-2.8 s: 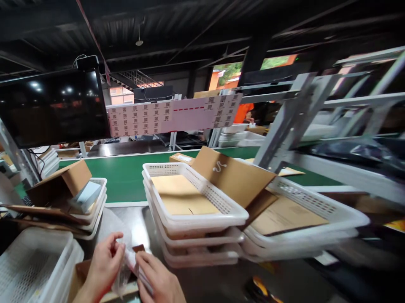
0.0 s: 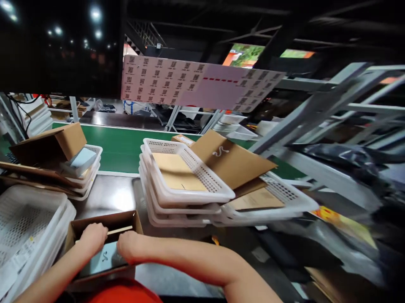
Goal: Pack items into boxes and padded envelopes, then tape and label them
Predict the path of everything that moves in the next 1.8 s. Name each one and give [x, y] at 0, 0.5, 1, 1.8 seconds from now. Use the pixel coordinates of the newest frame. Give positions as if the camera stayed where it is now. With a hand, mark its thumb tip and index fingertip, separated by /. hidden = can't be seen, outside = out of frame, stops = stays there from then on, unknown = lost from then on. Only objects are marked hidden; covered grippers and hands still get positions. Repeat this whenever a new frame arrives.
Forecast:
small brown cardboard box: [103, 248] [103, 248] [122, 243] [110, 248]
flat tan packet: [117, 231] [114, 243] [108, 243] [108, 243]
left hand: [104, 234]/[103, 237] [107, 248]/[104, 248] unknown

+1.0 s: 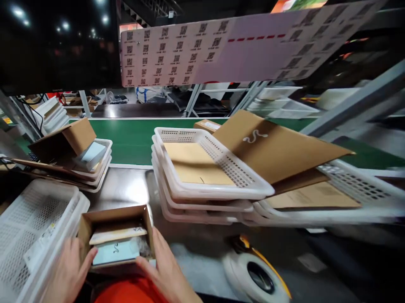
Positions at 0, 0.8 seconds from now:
small brown cardboard box: [117, 242] [105, 246]
right hand: [143, 261]/[149, 227] [134, 272]/[137, 255]

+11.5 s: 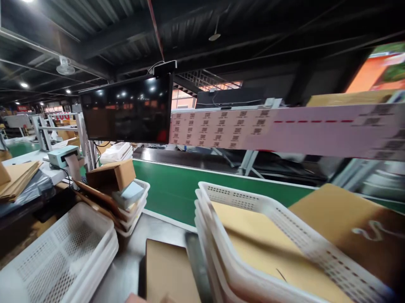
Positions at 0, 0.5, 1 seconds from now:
white shipping label: hidden outside [167, 291]

